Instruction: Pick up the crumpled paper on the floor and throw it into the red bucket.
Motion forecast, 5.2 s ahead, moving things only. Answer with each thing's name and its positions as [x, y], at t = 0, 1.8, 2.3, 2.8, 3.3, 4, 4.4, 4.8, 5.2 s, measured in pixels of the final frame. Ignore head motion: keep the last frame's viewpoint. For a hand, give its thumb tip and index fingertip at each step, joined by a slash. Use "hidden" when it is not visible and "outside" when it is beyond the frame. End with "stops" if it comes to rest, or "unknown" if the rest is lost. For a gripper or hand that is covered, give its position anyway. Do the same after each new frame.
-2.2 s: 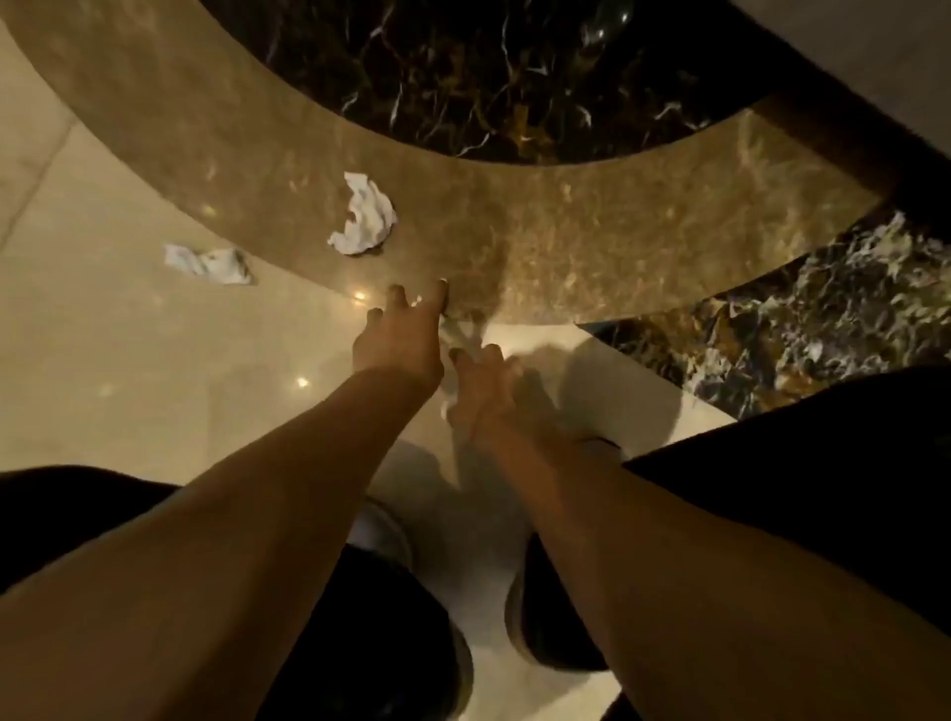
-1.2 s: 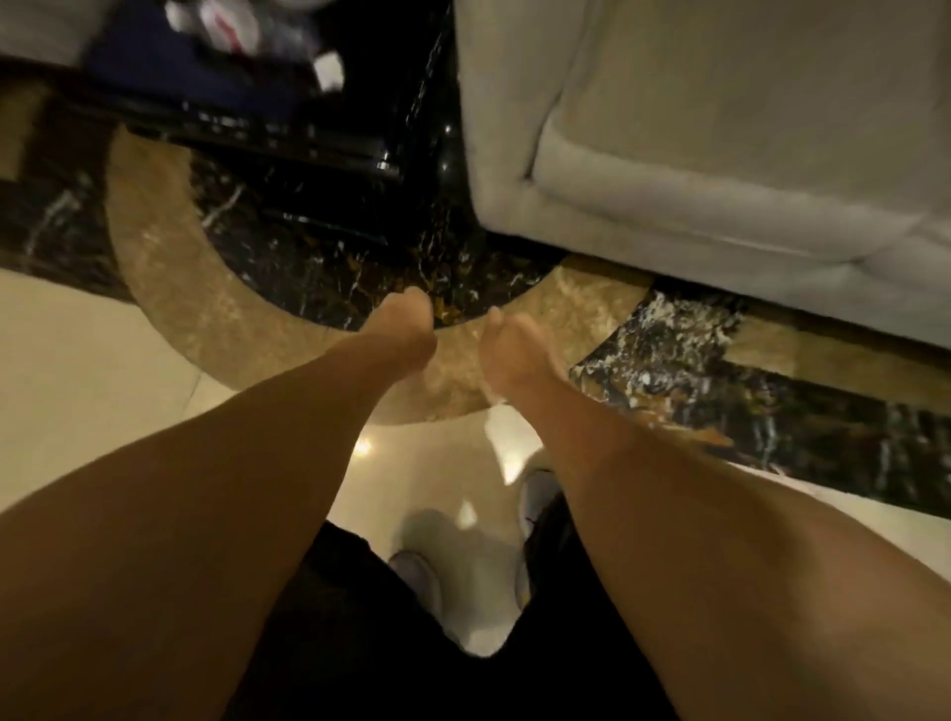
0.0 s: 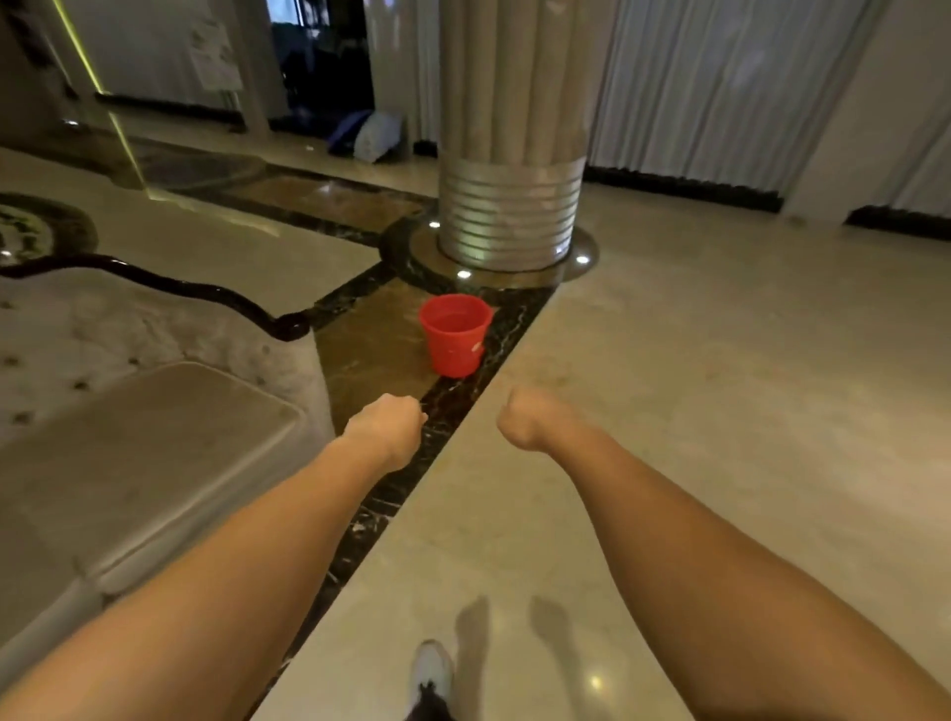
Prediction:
left hand: [413, 421]/[407, 427] [452, 248]/[454, 254] [457, 264]/[452, 267] [447, 243]/[446, 248] [381, 243]/[389, 243] [358, 414]/[364, 423] [160, 652]/[167, 674] outside unknown
right hand: [507, 410]/[515, 412] [471, 247]/[471, 251] [468, 259]/[461, 258] [454, 235]/[458, 235] [377, 234]/[381, 238] [313, 390]/[296, 401] [57, 618]/[55, 622] outside unknown

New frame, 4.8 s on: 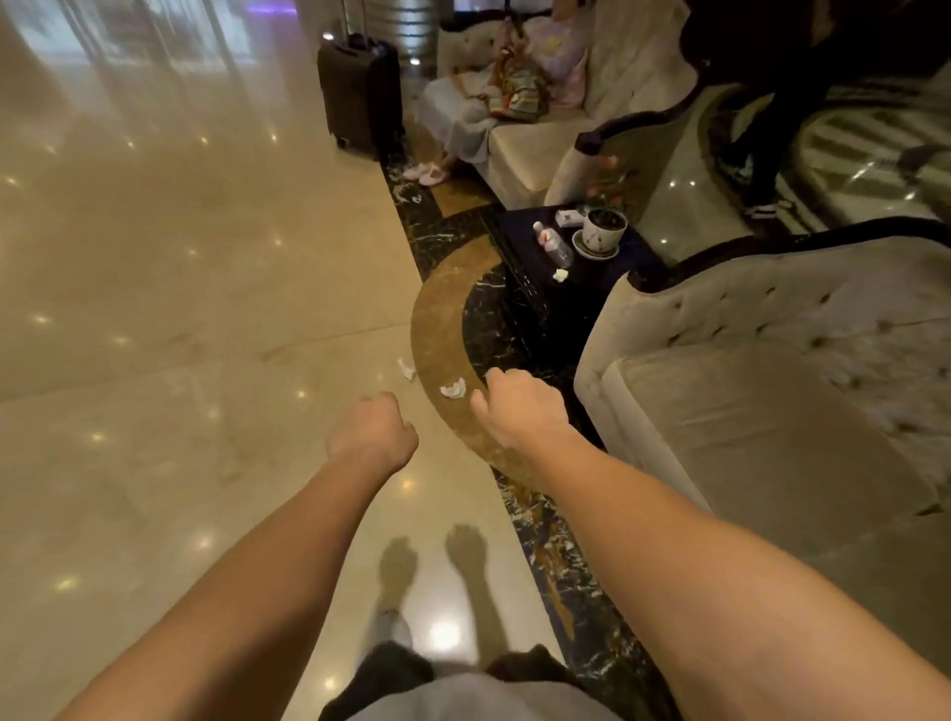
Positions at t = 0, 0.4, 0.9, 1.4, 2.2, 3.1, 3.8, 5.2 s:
large crumpled white paper: [453, 389] [453, 389] [453, 389] [453, 389] [445, 382] [479, 187] [530, 146] hidden
left hand: [399, 417]/[388, 417] [424, 275]/[417, 276] [416, 247]/[412, 250] [416, 338]/[415, 333] [416, 365]/[415, 364] [447, 160]/[429, 176] [574, 59]/[525, 83] unknown
right hand: [478, 385]/[494, 392] [466, 255]/[476, 266] [463, 233]/[467, 235] [442, 335]/[453, 333] [438, 378]/[439, 379] [485, 145]/[485, 153] [582, 61]/[569, 51] unknown

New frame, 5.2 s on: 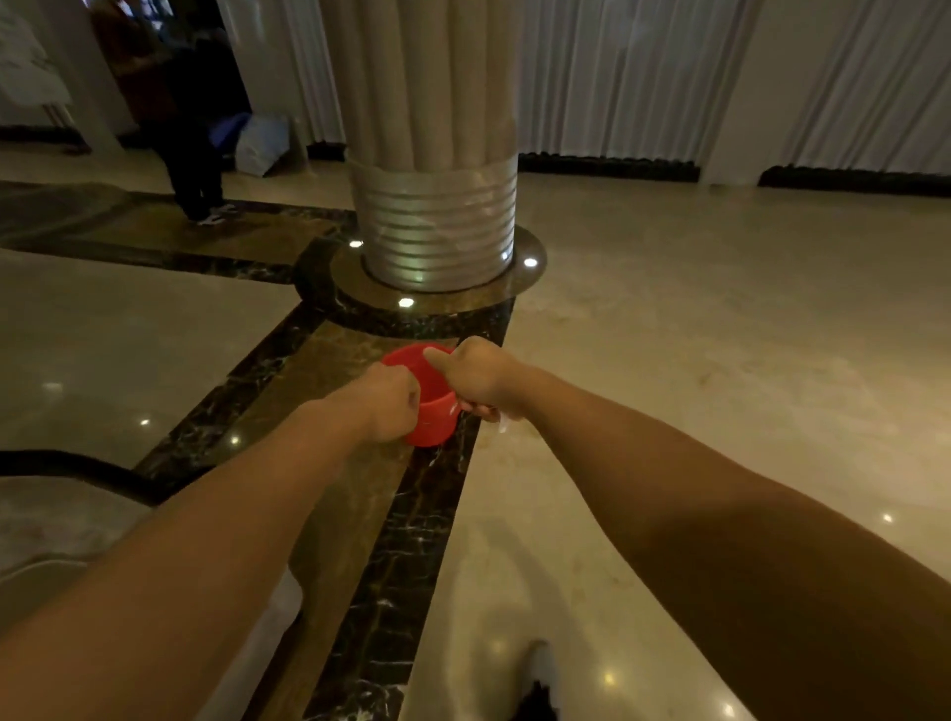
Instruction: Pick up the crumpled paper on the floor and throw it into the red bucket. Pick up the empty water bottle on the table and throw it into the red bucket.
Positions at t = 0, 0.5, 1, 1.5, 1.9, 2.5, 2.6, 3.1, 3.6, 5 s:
large crumpled white paper: [502, 424] hidden hidden hidden [424, 317] [422, 301] [422, 301] hidden hidden hidden
left hand: [409, 404]/[413, 420] [409, 304]/[409, 313] [398, 295]/[394, 296] [410, 320]/[405, 322] [409, 326]/[393, 323] [376, 295]/[372, 302] [362, 293]/[361, 298] [219, 406]/[233, 413] outside unknown
right hand: [430, 347]/[454, 391] [443, 278]/[449, 293] [420, 270]/[428, 280] [417, 298]/[422, 307] [418, 303]/[420, 310] [387, 279]/[395, 275] [375, 278]/[380, 282] [209, 370]/[222, 366] outside unknown

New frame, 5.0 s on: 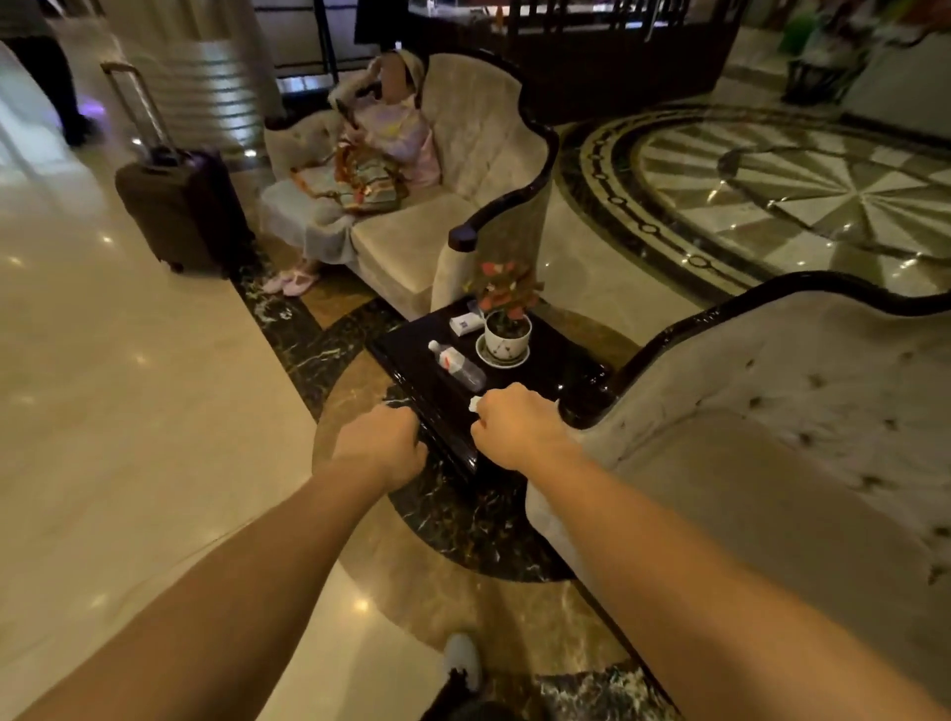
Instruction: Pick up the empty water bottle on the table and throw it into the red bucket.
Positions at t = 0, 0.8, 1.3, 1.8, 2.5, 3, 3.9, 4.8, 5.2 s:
empty clear plastic water bottle: [458, 366] [458, 366] [458, 366] [455, 357] [519, 287] [888, 486] hidden hidden hidden
left hand: [423, 441]/[409, 450] [433, 319]/[425, 319] [469, 383]/[466, 379] [470, 395]/[476, 394] [470, 313]/[473, 310] [734, 456]/[757, 473] unknown
right hand: [481, 417]/[491, 421] [466, 306]/[474, 306] [454, 361]/[463, 342] [464, 370]/[472, 351] [520, 305]/[540, 291] [809, 534]/[948, 563] unknown

